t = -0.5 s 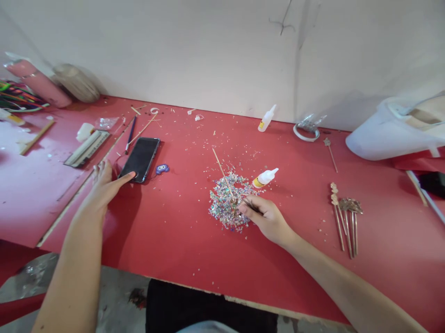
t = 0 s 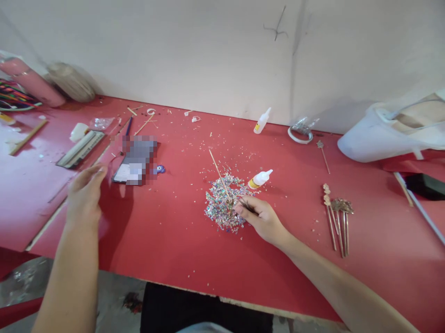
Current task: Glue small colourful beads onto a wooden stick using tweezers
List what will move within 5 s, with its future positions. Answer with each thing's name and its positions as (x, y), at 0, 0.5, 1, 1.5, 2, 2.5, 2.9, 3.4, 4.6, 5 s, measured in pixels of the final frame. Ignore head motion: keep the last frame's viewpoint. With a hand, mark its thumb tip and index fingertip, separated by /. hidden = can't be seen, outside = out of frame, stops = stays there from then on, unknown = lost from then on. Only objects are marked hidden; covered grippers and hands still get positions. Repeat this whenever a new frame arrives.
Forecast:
left hand: (110, 168)/(104, 164) (123, 172)/(125, 172) (119, 172)/(124, 168) (108, 162)/(108, 161) (126, 150)/(136, 145) (125, 154)/(136, 152) (129, 155)/(141, 154) (128, 151)/(141, 153) (128, 149)/(141, 149) (126, 149)/(138, 154)

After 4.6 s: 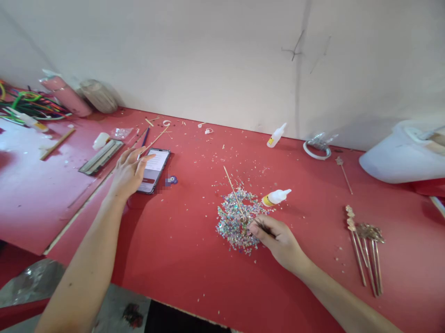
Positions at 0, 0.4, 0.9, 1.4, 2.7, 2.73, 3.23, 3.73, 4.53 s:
thin gold hair stick with beaded ornament: (235, 194) (235, 194) (235, 194) (235, 194) (252, 184) (251, 184) (240, 190) (221, 178) (221, 179)
dark metal tweezers: (264, 227) (263, 226) (263, 226) (263, 226) (275, 226) (275, 226) (263, 227) (266, 219) (277, 218)
left hand: (144, 159)/(156, 159) (142, 159)/(153, 163) (144, 159)/(156, 159) (144, 162)/(157, 162) (210, 195)/(214, 191) (215, 198)/(220, 195) (249, 210)/(246, 221) (230, 193)/(231, 204) (229, 192)/(230, 202)
right hand: (251, 225)/(260, 238) (251, 224)/(260, 237) (250, 224)/(258, 237) (251, 225)/(261, 238) (262, 221)/(262, 230) (262, 221)/(262, 231) (251, 224)/(257, 236) (262, 220)/(246, 216) (272, 218)/(261, 210)

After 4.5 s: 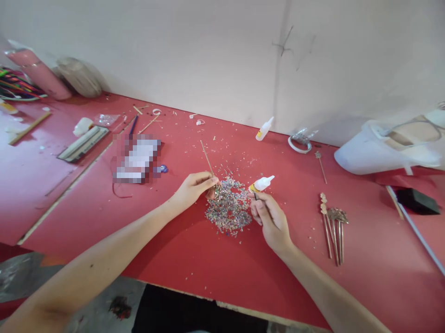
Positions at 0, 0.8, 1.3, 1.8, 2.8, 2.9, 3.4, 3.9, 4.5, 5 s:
thin gold hair stick with beaded ornament: (210, 166) (209, 166) (215, 174) (211, 187) (208, 186) (207, 186) (207, 187) (208, 189) (207, 189) (202, 179)
dark metal tweezers: (260, 203) (252, 210) (251, 209) (255, 202) (248, 211) (247, 212) (249, 213) (249, 214) (249, 214) (259, 201)
left hand: (217, 179)/(218, 189) (219, 179)/(220, 188) (228, 189)/(227, 199) (229, 195)/(228, 200) (227, 191)/(226, 196) (227, 191)/(226, 195) (228, 193)/(227, 196) (227, 194)/(228, 196) (227, 195)/(229, 199) (220, 183)/(221, 189)
right hand: (256, 203)/(247, 197) (248, 211)/(237, 210) (244, 209)/(239, 209) (253, 203)/(245, 203) (240, 211)/(240, 210) (240, 211)/(240, 211) (241, 210)/(241, 214) (241, 212)/(244, 217) (241, 213)/(244, 217) (253, 203)/(252, 204)

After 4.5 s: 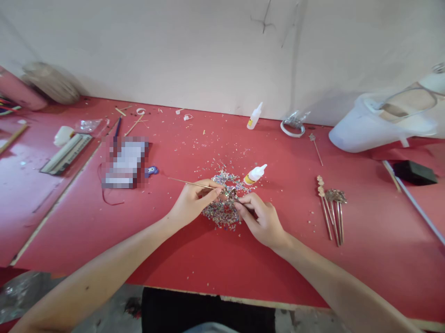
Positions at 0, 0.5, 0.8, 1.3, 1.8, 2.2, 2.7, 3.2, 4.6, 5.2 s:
thin gold hair stick with beaded ornament: (200, 186) (193, 177) (201, 184) (215, 214) (214, 206) (216, 202) (214, 200) (213, 206) (208, 201) (202, 192)
dark metal tweezers: (245, 206) (255, 192) (255, 194) (259, 194) (257, 200) (258, 201) (257, 202) (258, 202) (262, 205) (261, 205)
left hand: (221, 190)/(223, 193) (212, 179)/(214, 184) (219, 195)/(221, 199) (227, 231)/(230, 240) (227, 222)/(229, 228) (229, 216)/(231, 222) (229, 215)/(231, 221) (228, 223)/(230, 229) (224, 219)/(226, 225) (220, 207)/(222, 213)
right hand: (238, 206)/(241, 210) (248, 195)/(248, 196) (248, 193)/(248, 195) (252, 195)/(250, 196) (249, 200)/(249, 199) (249, 201)/(249, 200) (248, 202)/(247, 201) (248, 201)/(247, 200) (252, 203)/(250, 202) (252, 203)/(251, 203)

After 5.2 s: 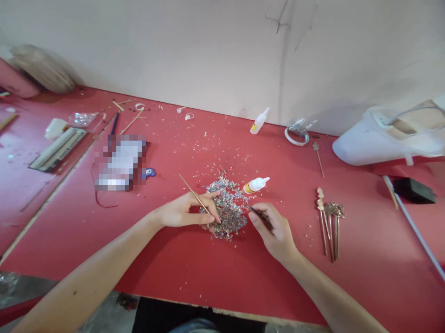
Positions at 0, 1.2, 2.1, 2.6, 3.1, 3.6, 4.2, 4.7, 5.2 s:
thin gold hair stick with beaded ornament: (200, 202) (206, 200) (214, 198) stops
dark metal tweezers: (260, 216) (257, 227) (266, 216) (263, 220) (262, 221) (258, 224) stops
left hand: (218, 220)/(219, 225) (227, 219)/(229, 215) (225, 206)/(230, 206) (222, 204)/(224, 209) (220, 204)/(222, 209) (220, 203)/(215, 214) (220, 204)/(220, 209) (220, 203)/(220, 209) (223, 203)/(225, 206)
right hand: (250, 214)/(250, 214) (245, 222)/(252, 235) (254, 213)/(258, 227) (253, 214)/(255, 227) (252, 217)/(252, 228) (249, 220)/(249, 228) stops

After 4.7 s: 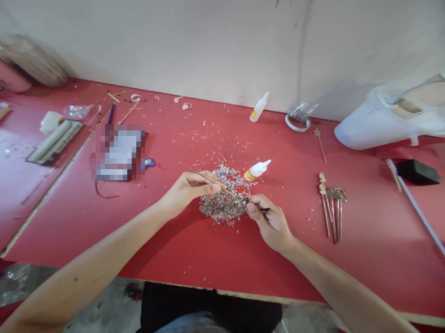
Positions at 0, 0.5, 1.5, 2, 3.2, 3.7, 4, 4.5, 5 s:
thin gold hair stick with beaded ornament: (214, 183) (215, 183) (187, 165) (184, 165) (190, 154) stops
dark metal tweezers: (258, 208) (258, 207) (259, 205) (241, 197) (242, 200) (248, 197) (247, 198) (244, 199) (246, 189)
left hand: (221, 188)/(221, 194) (223, 188)/(226, 191) (205, 165)/(209, 179) (206, 167)/(207, 182) (205, 159)/(193, 173) stops
right hand: (249, 203)/(250, 213) (248, 203)/(250, 213) (253, 203)/(241, 198) (233, 199)/(231, 196) (237, 196)/(234, 197) (241, 195)/(241, 198) (240, 196)/(241, 199) (237, 198)/(236, 197) (245, 188)/(243, 188)

